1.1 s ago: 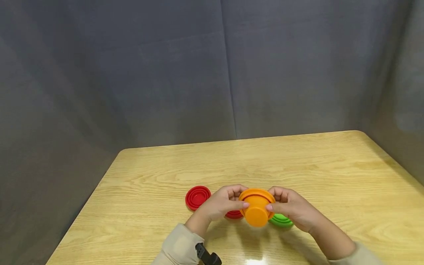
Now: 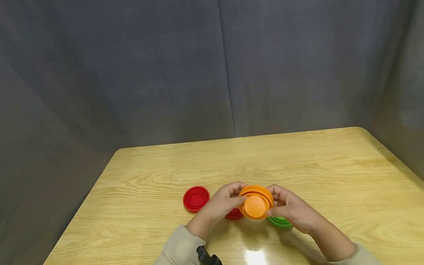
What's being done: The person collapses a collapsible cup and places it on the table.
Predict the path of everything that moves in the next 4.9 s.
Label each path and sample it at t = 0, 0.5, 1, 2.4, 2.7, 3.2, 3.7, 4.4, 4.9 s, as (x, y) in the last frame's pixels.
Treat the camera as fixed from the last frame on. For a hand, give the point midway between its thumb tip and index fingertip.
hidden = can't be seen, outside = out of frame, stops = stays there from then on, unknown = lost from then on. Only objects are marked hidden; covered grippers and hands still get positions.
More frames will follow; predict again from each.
orange collapsible cup: (256, 202) (258, 202) (257, 201) (258, 191) (258, 193) (260, 193) (265, 194) (270, 195) (282, 193)
left hand: (250, 191) (249, 195) (249, 191) (248, 187) (248, 188) (250, 189) (253, 191) (258, 189) (271, 187)
right hand: (261, 201) (262, 199) (261, 194) (268, 186) (266, 187) (267, 187) (272, 188) (277, 189) (289, 186)

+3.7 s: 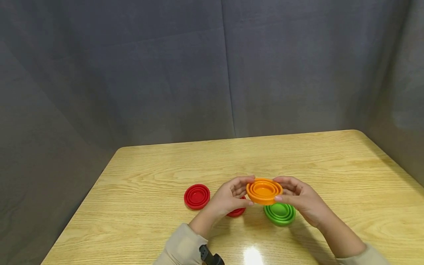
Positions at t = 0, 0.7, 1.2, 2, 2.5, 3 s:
orange collapsible cup: (264, 191) (269, 192) (281, 190) (303, 193) (315, 197) hidden
left hand: (253, 188) (257, 186) (270, 185) (292, 189) (302, 192) unknown
right hand: (271, 186) (276, 186) (287, 185) (308, 188) (317, 192) unknown

